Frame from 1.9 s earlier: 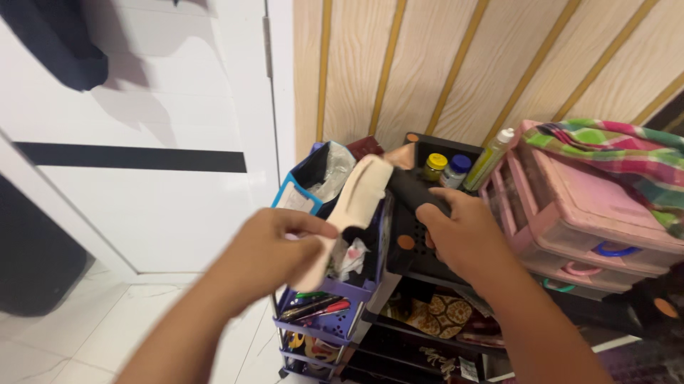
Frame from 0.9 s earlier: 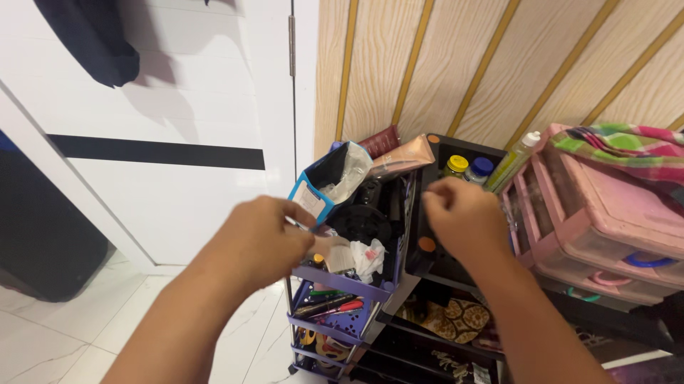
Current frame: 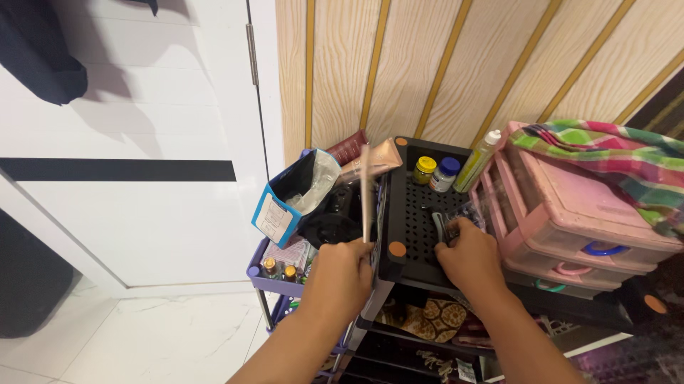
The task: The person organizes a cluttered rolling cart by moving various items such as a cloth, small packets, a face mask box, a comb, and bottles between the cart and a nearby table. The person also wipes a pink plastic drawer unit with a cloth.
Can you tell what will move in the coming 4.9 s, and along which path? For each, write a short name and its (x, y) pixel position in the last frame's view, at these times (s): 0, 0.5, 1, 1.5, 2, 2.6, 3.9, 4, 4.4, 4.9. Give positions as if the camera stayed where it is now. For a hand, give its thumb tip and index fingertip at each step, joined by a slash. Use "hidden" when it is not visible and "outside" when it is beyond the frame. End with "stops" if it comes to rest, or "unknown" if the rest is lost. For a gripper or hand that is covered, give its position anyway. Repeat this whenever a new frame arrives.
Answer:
gray razor: (438, 225) (439, 209) (345, 227) (334, 243) (326, 306) hidden hidden hidden (304, 272) (304, 272)
blue tube: (465, 245) (465, 245) (465, 245) (465, 245) hidden hidden (309, 242) (310, 242) (316, 247) (316, 247)
clear plastic packet: (470, 211) (470, 211) (470, 211) (470, 211) (450, 220) (449, 202) (313, 225) (315, 229) (274, 250) (274, 250)
left hand: (367, 256)/(375, 245) (374, 256)/(367, 220) (291, 263)/(305, 264) (282, 257)/(286, 237) (330, 259)/(336, 242) (364, 333)/(353, 276) (314, 287)/(310, 275) (313, 287)/(312, 274) (312, 282)/(315, 275) (296, 316)/(303, 313)
right hand: (440, 248)/(450, 231) (438, 230)/(447, 213) (362, 252)/(360, 225) (341, 254)/(335, 217) (434, 239)/(462, 208) (445, 231)/(452, 201) (333, 246)/(317, 235) (335, 249)/(321, 237) (383, 314)/(377, 312) (348, 321)/(348, 337)

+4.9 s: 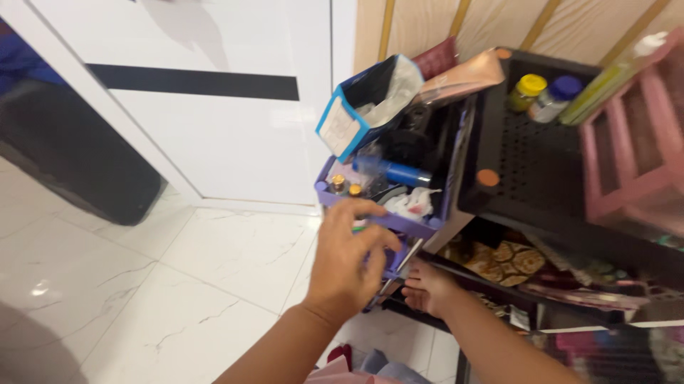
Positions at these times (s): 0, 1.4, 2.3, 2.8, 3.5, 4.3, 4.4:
beige comb: hidden (594, 275) (432, 125) stops
yellow-lidded jar: (527, 92) (527, 92) (527, 92) (544, 96) (543, 104) (390, 135) (390, 136)
blue-lidded white jar: (555, 99) (555, 99) (555, 99) (564, 83) (544, 140) (412, 190) (409, 192)
open blue box: (367, 108) (367, 108) (358, 117) (400, 80) stops
left hand: (380, 249)/(389, 247) (362, 249)/(374, 254) (354, 166)/(325, 106) (340, 163)/(308, 116) (381, 214)/(381, 203) (341, 157)/(349, 164) (344, 157)/(361, 172)
right hand: (412, 258)/(409, 273) outside (463, 141)/(454, 157) (544, 99)/(561, 66) (525, 126)/(544, 93) (377, 170)/(374, 130) (380, 170)/(377, 130)

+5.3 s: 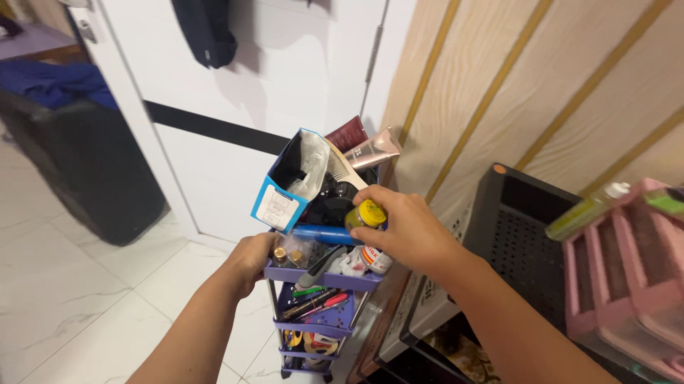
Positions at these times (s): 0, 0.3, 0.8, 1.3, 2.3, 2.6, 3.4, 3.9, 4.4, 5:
gray razor: (318, 268) (318, 268) (306, 262) (294, 257) hidden hidden hidden (294, 257) stops
yellow-lidded jar: (367, 215) (356, 214) (324, 224) (328, 231) (316, 264) (322, 261) stops
blue-lidded white jar: (374, 258) (365, 256) (337, 266) (331, 268) (347, 257) stops
yellow-green pump bottle: (584, 212) (584, 212) (584, 212) (584, 212) (584, 212) (584, 212) (578, 198) (346, 190) (309, 213) (289, 226)
open blue box: (292, 181) (292, 181) (292, 181) (292, 181) (292, 181) (292, 181) (292, 181) (266, 186) stops
purple rolling cart: (323, 279) (317, 282) (312, 295) stops
left hand: (278, 239)/(289, 249) (265, 246)/(266, 250) (307, 296)/(300, 253) (289, 265)/(275, 240) (295, 264)/(277, 233) (309, 257)/(306, 224) (305, 234)/(311, 217) (280, 216)/(232, 173) (282, 216)/(238, 178) (244, 191)/(234, 183)
right hand: (355, 234)/(359, 205) (345, 233)/(348, 203) (314, 243)/(314, 209) (316, 248)/(322, 216) (319, 281)/(315, 255) (395, 216)/(402, 198) (576, 181)/(597, 174) (350, 169)/(352, 150) (319, 194)/(321, 173) (300, 218)/(309, 190)

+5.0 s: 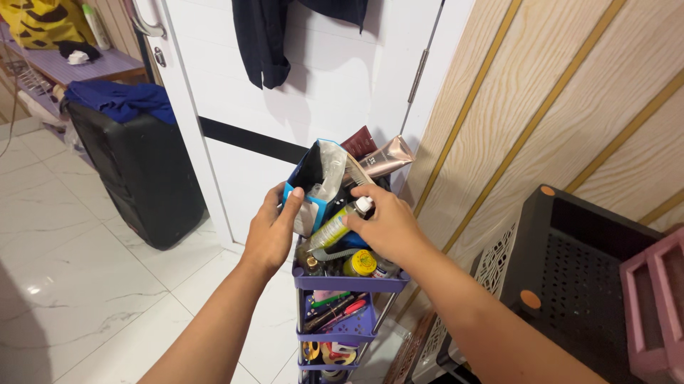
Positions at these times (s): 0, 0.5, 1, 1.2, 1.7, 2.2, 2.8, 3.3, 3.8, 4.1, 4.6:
pink plastic drawer unit: (655, 304) (655, 304) (655, 304) outside outside outside outside outside outside (666, 250) (667, 255)
left hand: (299, 191)/(288, 185) (331, 140)/(315, 124) (603, 236)/(608, 202) outside outside outside outside outside outside outside/(631, 218) outside/(624, 217)
right hand: (347, 220)/(356, 195) (419, 207)/(431, 189) outside outside outside outside outside outside outside outside outside

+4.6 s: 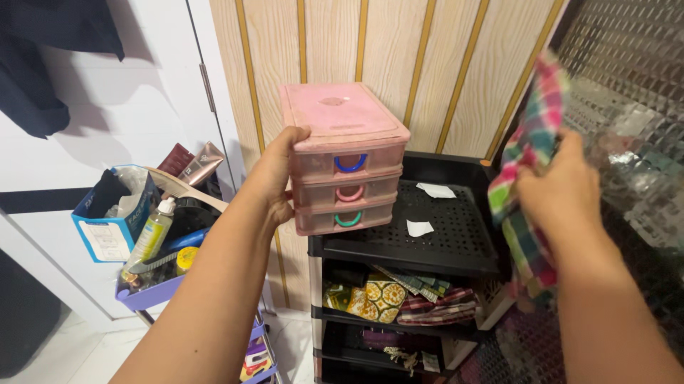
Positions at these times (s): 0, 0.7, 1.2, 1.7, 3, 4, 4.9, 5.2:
colorful plaid cloth: (529, 176) (488, 238) (470, 275) (469, 254) (469, 250) (478, 275) stops
pink plastic drawer unit: (344, 158) (349, 158) (346, 159) (345, 155) (344, 159) (413, 194) (446, 204) (446, 204)
white paper scrap: (419, 228) (417, 223) (426, 182) (423, 189) (420, 182) (515, 166) (362, 156) (172, 214)
long white paper scrap: (435, 190) (435, 190) (420, 191) (416, 187) (418, 180) (494, 154) (335, 187) (138, 218)
left hand: (305, 130)/(313, 143) (310, 130)/(322, 143) (307, 133)/(325, 146) (304, 133)/(317, 143) (302, 137)/(314, 150) (371, 147)/(385, 171) (333, 173)/(342, 160) (163, 215)/(178, 200)
right hand: (521, 174)/(559, 137) (419, 224)/(426, 223) (434, 189)/(437, 188) (424, 198)/(428, 187) (429, 186)/(432, 187) (495, 162)/(480, 157) (350, 157)/(347, 145) (168, 211)/(164, 193)

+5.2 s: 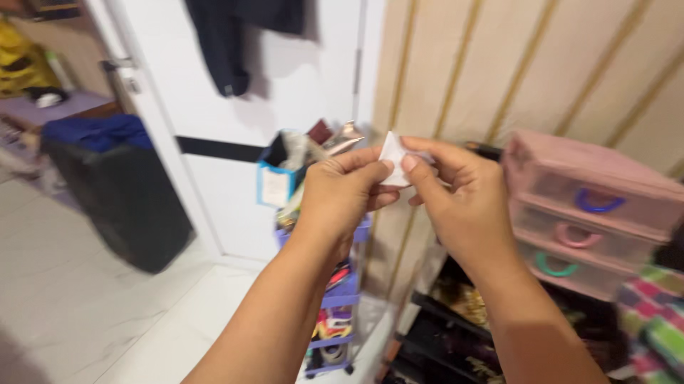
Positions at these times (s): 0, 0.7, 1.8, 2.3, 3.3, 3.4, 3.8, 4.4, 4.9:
white paper scrap: (411, 163) outside outside outside outside outside outside stops
long white paper scrap: (393, 160) outside outside outside outside outside outside stops
left hand: (388, 164)/(396, 155) outside outside outside outside outside outside outside outside/(3, 87)
right hand: (411, 160)/(401, 145) outside outside outside (6, 121)/(9, 122) (35, 128)/(38, 130) (56, 130)/(60, 130) outside outside

